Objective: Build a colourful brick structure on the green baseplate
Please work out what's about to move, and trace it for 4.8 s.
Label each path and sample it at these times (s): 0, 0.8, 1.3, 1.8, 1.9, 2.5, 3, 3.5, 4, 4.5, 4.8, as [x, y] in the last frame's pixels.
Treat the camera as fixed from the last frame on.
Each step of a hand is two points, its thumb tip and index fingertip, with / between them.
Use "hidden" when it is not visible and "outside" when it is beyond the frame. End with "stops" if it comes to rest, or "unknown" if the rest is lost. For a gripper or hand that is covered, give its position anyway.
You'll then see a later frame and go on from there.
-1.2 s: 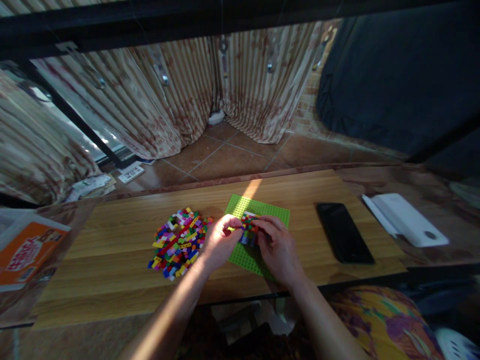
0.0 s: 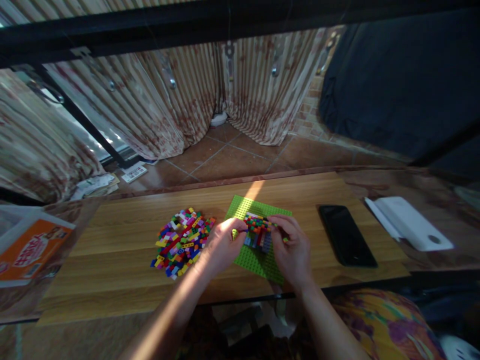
left hand: [244, 234]/[248, 235] [264, 233]/[266, 236] [264, 232]/[269, 235] [262, 231]/[266, 233] [263, 231]/[267, 233] [263, 232]/[267, 236] [260, 227]/[259, 213] [261, 228]/[259, 216] [247, 232]/[249, 215] [235, 230]/[234, 221] [238, 235]/[241, 226]
right hand: [276, 227]/[267, 221] [291, 222]/[284, 219] [294, 221]/[285, 218] [289, 228]/[282, 227] [286, 233]/[282, 233] [280, 232]/[277, 235] [281, 228]/[276, 228] [279, 227]/[274, 226] [273, 227]/[268, 227] stops

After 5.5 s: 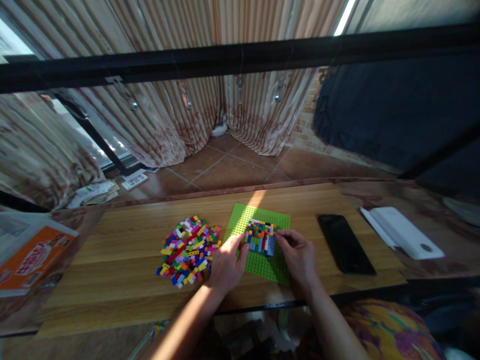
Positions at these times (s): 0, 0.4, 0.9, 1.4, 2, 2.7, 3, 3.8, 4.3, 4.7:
right hand: [277, 234]/[275, 234] [274, 231]/[275, 231] [274, 233]/[277, 232] [273, 232]/[275, 231] [275, 232]/[276, 229] [275, 230]/[278, 230] [276, 231]/[277, 232] [269, 254]/[264, 250] [269, 241]/[265, 241] [268, 240]/[265, 243]

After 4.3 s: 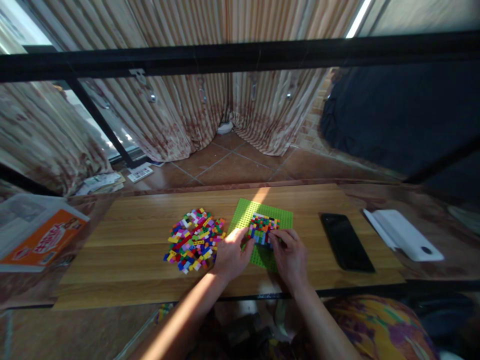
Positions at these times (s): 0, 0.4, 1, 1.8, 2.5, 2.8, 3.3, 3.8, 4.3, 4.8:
left hand: [252, 240]/[251, 231] [252, 240]/[251, 230] [241, 231]/[245, 229] [242, 228]/[253, 230] [248, 247]/[248, 234] stops
right hand: [272, 234]/[268, 234] [271, 233]/[268, 237] [273, 232]/[270, 235] [254, 251]/[247, 248] [279, 232]/[272, 228] [275, 230]/[271, 230] [273, 231]/[270, 228] stops

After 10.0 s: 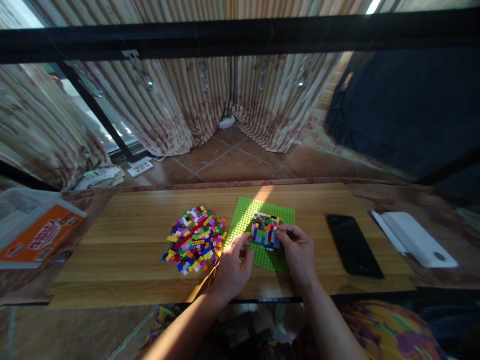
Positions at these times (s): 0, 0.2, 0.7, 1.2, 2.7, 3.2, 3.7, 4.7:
left hand: [250, 250]/[252, 237] [249, 251]/[252, 238] [249, 252]/[252, 238] [226, 271]/[231, 254] [211, 266]/[217, 265] [214, 268]/[218, 265] stops
right hand: [277, 230]/[278, 230] [276, 230]/[278, 230] [275, 230]/[277, 230] [266, 252]/[267, 249] [222, 266]/[218, 258] [283, 240]/[285, 237] [280, 230]/[280, 227] [280, 222]/[281, 224]

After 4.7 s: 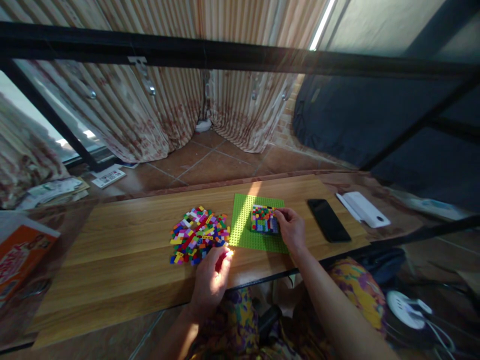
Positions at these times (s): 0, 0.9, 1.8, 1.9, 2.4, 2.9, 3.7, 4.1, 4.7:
right hand: [275, 210]/[274, 212] [237, 257]/[227, 250] [280, 220]/[277, 219] [279, 218]/[275, 218] [275, 218]/[274, 218] [277, 218]/[275, 218] [273, 212]/[275, 217] [242, 252]/[240, 248] [246, 247]/[243, 246]

